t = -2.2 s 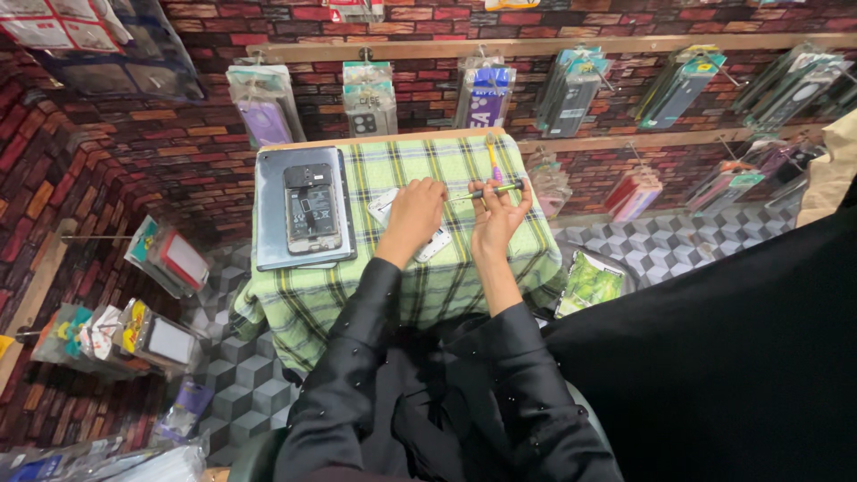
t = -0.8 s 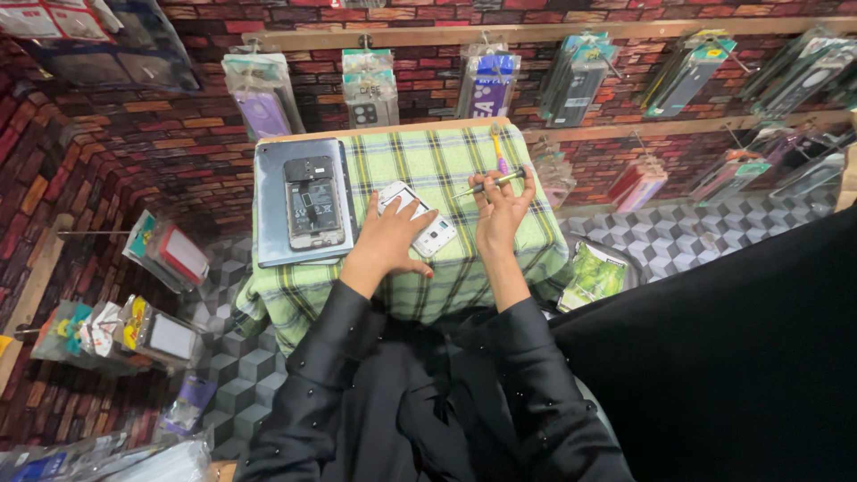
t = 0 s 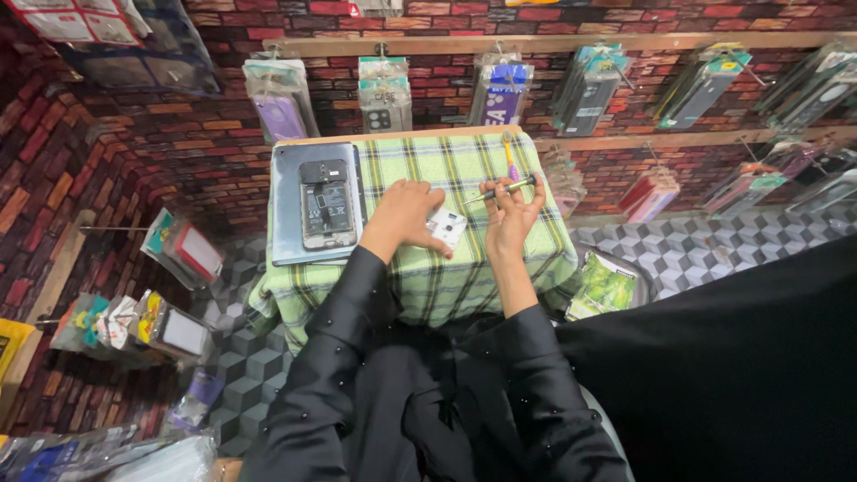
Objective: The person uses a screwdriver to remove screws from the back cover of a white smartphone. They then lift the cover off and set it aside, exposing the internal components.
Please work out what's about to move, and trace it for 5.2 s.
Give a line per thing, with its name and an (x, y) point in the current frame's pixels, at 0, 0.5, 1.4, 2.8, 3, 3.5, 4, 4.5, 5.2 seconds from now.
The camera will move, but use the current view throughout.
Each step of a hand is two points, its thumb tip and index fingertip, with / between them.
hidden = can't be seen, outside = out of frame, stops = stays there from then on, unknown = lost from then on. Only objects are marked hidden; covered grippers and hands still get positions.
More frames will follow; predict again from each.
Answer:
white smartphone: (431, 220) (434, 237) (438, 229) stops
left hand: (446, 259)/(430, 210) (458, 213)/(416, 195) (437, 203)/(419, 197) (451, 272)/(445, 250) (452, 269)/(439, 251) (452, 258)/(440, 239) (452, 260)/(432, 245) (446, 248)/(432, 243) (457, 243)/(456, 235)
right hand: (500, 188)/(533, 174) (499, 189)/(532, 174) (486, 190)/(524, 168) (480, 193)/(514, 167) (481, 192)/(513, 166) (480, 192)/(512, 165) (489, 186)/(523, 168) (514, 176)/(546, 161) (509, 181)/(546, 167)

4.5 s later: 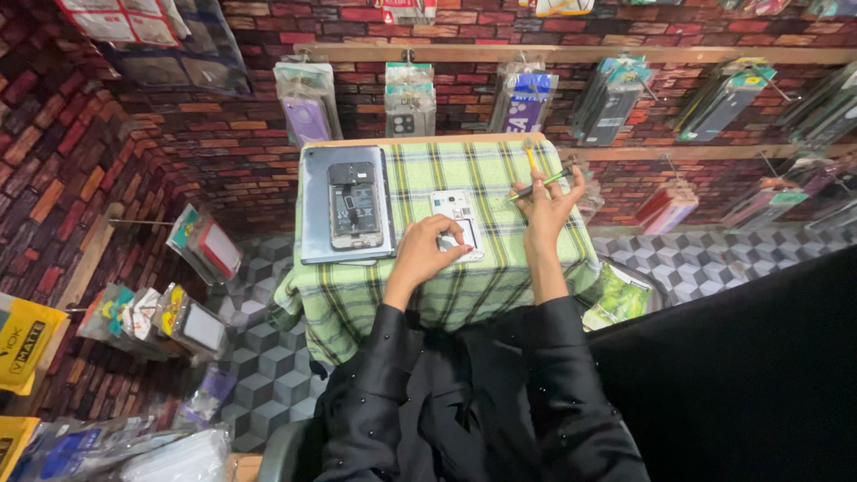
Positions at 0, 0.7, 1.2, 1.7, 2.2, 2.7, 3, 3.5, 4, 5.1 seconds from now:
green and black screwdriver: (538, 186) (537, 190) (539, 188) (534, 188) (539, 189) (517, 182) (512, 185) (509, 189) (512, 189) (502, 201)
left hand: (469, 249)/(455, 244) (483, 244)/(482, 236) (536, 480)/(566, 453) (502, 468)/(580, 449) (494, 229)/(480, 195) (485, 235)/(467, 197) (486, 235)/(467, 201) (485, 235)/(466, 201) (483, 237)/(463, 194) (450, 231)/(472, 218)
right hand: (538, 180)/(570, 166) (533, 185)/(571, 172) (534, 183)/(570, 170) (527, 184)/(565, 171) (532, 184)/(571, 170) (510, 183)/(547, 157) (504, 186)/(540, 157) (503, 189)/(537, 160) (507, 187)/(541, 160) (499, 200)/(516, 165)

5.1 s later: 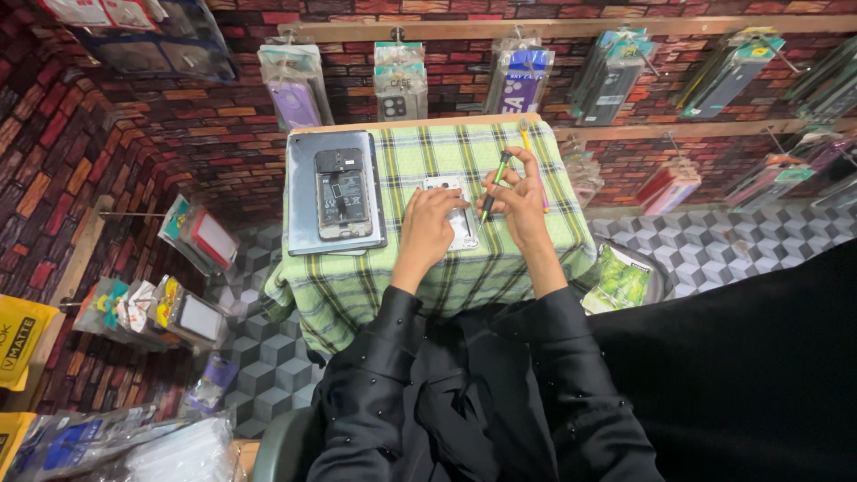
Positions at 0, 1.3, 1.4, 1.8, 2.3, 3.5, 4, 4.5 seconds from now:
left hand: (442, 219)/(464, 206) (472, 238)/(472, 197) (472, 241)/(472, 196) (470, 243)/(469, 193) (470, 244)/(471, 186) (465, 237)/(467, 190) (465, 237)/(472, 195) (468, 237)/(472, 195)
right hand: (492, 187)/(509, 149) (486, 189)/(502, 151) (484, 189)/(501, 151) (486, 189)/(503, 151) (491, 186)/(509, 149) (485, 188)/(500, 149) (483, 212)/(507, 174) (471, 204)/(496, 171)

